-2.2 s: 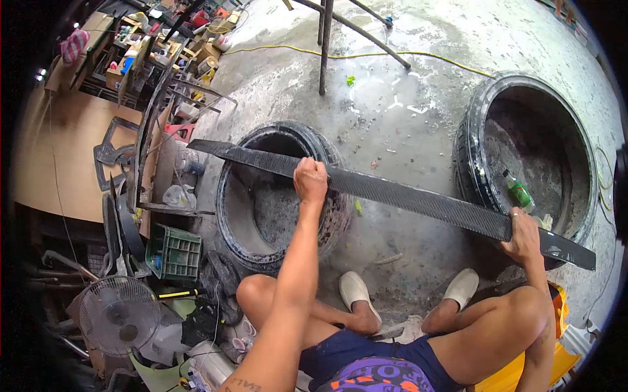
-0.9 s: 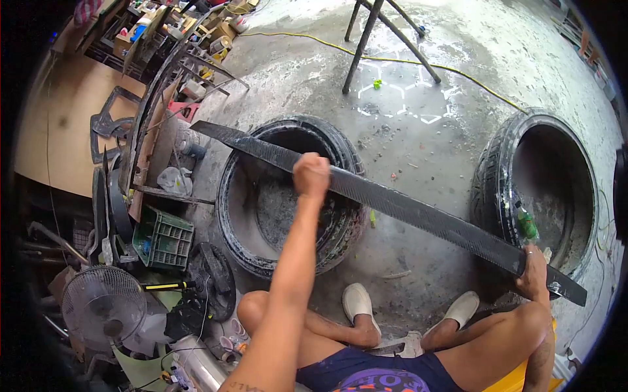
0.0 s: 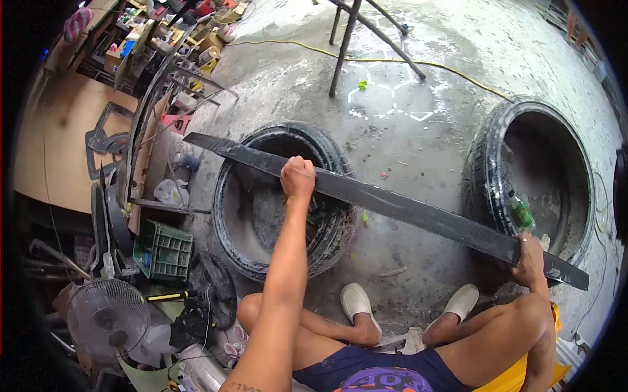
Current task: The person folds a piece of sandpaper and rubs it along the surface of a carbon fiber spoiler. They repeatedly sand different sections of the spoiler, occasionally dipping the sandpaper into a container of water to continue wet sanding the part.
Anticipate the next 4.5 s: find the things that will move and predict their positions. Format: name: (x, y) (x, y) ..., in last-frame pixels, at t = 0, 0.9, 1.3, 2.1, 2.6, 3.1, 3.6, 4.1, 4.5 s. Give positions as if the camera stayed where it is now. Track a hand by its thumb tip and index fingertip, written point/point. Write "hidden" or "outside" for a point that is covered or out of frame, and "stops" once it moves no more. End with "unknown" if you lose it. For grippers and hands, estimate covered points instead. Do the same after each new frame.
long carbon fiber spoiler: (389, 204) (422, 217) (431, 220) (429, 217) (417, 214) (397, 207) (412, 213) (386, 202) (390, 205)
left hand: (307, 158)/(306, 169) (359, 169)/(356, 181) (408, 185)/(402, 195) (512, 228)/(507, 231) (492, 219)/(486, 222) (456, 203)/(450, 206) (411, 197)/(405, 205) (331, 172)/(329, 181) (363, 182)/(359, 189)

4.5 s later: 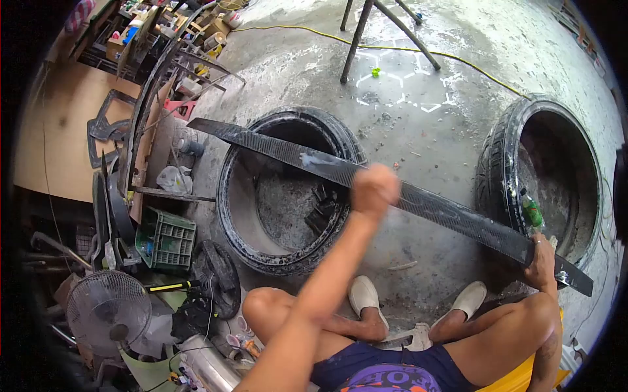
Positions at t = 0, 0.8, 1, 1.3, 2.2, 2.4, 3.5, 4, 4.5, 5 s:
long carbon fiber spoiler: (404, 197) (397, 195) (397, 194) (404, 197) (439, 212) (449, 215) (425, 205) (422, 203) (435, 212) (452, 225)
dark gray sandpaper piece: hidden hidden hidden hidden hidden hidden hidden hidden (344, 213) (375, 298)
small gray sanding block: hidden hidden hidden hidden hidden hidden hidden hidden (348, 213) (375, 298)
left hand: (380, 172)/(375, 180) (382, 173)/(375, 183) (323, 151)/(323, 160) (377, 162)/(369, 173) (496, 210)/(488, 213) (426, 166)/(417, 178) (482, 200)/(476, 206) (479, 206)/(473, 210) (342, 199)/(338, 210) (373, 271)/(375, 280)
right hand: (526, 261)/(532, 241) (526, 262)/(533, 241) (526, 261)/(533, 240) (525, 261)/(533, 240) (525, 265)/(532, 242) (524, 264)/(532, 241) (525, 264)/(532, 240) (526, 264)/(532, 241) (529, 271)/(545, 248) (533, 291)/(553, 261)

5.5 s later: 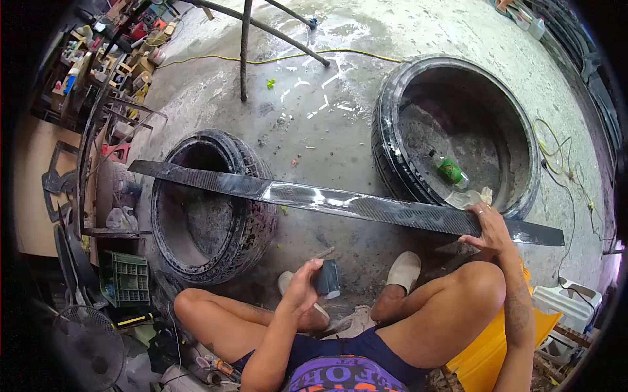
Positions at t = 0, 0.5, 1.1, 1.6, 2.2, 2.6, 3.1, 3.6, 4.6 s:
long carbon fiber spoiler: (348, 204) (351, 212) (362, 210) (340, 204) (354, 204) (355, 204) (355, 205) (348, 205) (362, 207)
dark gray sandpaper piece: (327, 277) (287, 198) (316, 197) hidden hidden hidden hidden hidden (327, 240)
small gray sanding block: (328, 279) (288, 197) (316, 197) hidden hidden hidden hidden hidden (327, 240)
left hand: (314, 259)/(323, 262) (298, 197)/(286, 187) (323, 195)/(317, 189) (384, 206)/(379, 205) (324, 192)/(318, 192) (336, 197)/(333, 198) (344, 197)/(340, 202) (386, 199)/(381, 205) (337, 245)/(331, 198)
right hand: (459, 243)/(471, 209) (450, 243)/(445, 208) stops

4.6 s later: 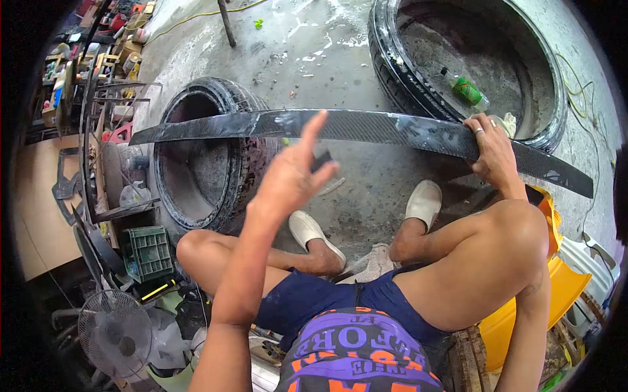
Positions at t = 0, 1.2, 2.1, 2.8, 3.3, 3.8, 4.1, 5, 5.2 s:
long carbon fiber spoiler: (365, 126) (352, 124) (310, 122) (354, 144) (261, 116) (218, 105) (211, 100) (262, 136) (276, 136)
dark gray sandpaper piece: (320, 163) (307, 190) (292, 214) outside (270, 215) hidden hidden (315, 233) (298, 229)
small gray sanding block: (320, 163) (307, 190) (292, 214) outside (272, 213) hidden hidden (315, 233) (298, 229)
left hand: (334, 168)/(319, 112) (323, 192)/(297, 152) (289, 200)/(294, 196) outside (280, 211)/(282, 199) (358, 249)/(344, 239) (371, 233)/(356, 217) (324, 234)/(318, 223) (305, 227)/(304, 223)
right hand: (477, 159)/(468, 125) (468, 158)/(466, 123) (359, 126)/(384, 108) (364, 167)/(372, 124) (386, 133)/(381, 87) (403, 105)/(397, 71) (397, 96)/(392, 67) (359, 143)/(350, 115) (364, 156)/(352, 114)

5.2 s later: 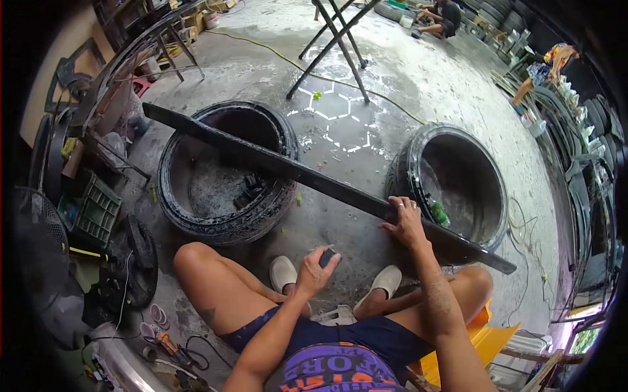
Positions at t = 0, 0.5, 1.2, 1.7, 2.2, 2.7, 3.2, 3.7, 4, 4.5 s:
long carbon fiber spoiler: (334, 188) (350, 188) (350, 198) (347, 210) (346, 211) (357, 208) (365, 228) (399, 229) stops
dark gray sandpaper piece: (327, 258) (331, 257) (344, 259) (340, 261) (336, 203) (335, 199) (363, 236) (358, 250) (368, 244) (351, 208)
small gray sanding block: (327, 258) (331, 257) (343, 260) (339, 262) (337, 201) (337, 198) (364, 235) (359, 250) (363, 251) (318, 271)
left hand: (338, 256)/(331, 255) (344, 258)/(338, 251) (352, 262)/(345, 258) (349, 263)/(340, 260) (342, 192)/(328, 180) (341, 179)/(338, 172) (370, 220)/(366, 209) (364, 237)/(363, 235) (367, 230)/(373, 230) (321, 246)/(326, 250)
right hand: (384, 226)/(391, 198) (406, 222)/(410, 197) (404, 220)/(407, 197) (406, 220)/(408, 196) (407, 220)/(408, 195) (425, 229)/(424, 206) (441, 253)/(441, 230) (428, 233)/(434, 218) (378, 245)/(383, 239) (357, 218)/(365, 215)

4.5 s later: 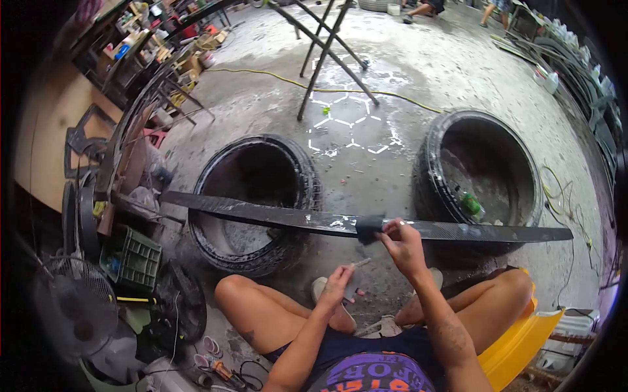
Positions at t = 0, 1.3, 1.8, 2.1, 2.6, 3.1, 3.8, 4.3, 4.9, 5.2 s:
dark gray sandpaper piece: (370, 228) (322, 225) stops
olive-backed sandpaper piece: hidden hidden hidden (489, 302) (496, 307) (498, 309) (509, 319) (502, 320) (484, 318) (470, 330)
left hand: (350, 267)/(356, 270) (353, 281)/(351, 276) (361, 284)/(358, 279) (361, 284)/(358, 280) (353, 284)/(351, 279) (359, 284)/(356, 280) (356, 283)/(354, 279) (355, 284)/(352, 281) (358, 285)/(354, 278) (363, 283)/(357, 277)
right hand: (377, 237)/(385, 232) (474, 319)/(478, 321) (484, 298)/(513, 285) (481, 303)/(491, 296) (495, 310)/(495, 310) (505, 305)/(507, 309) (523, 324)/(521, 316) (522, 321)/(519, 317) (482, 318)/(485, 314) (473, 331)/(475, 323)

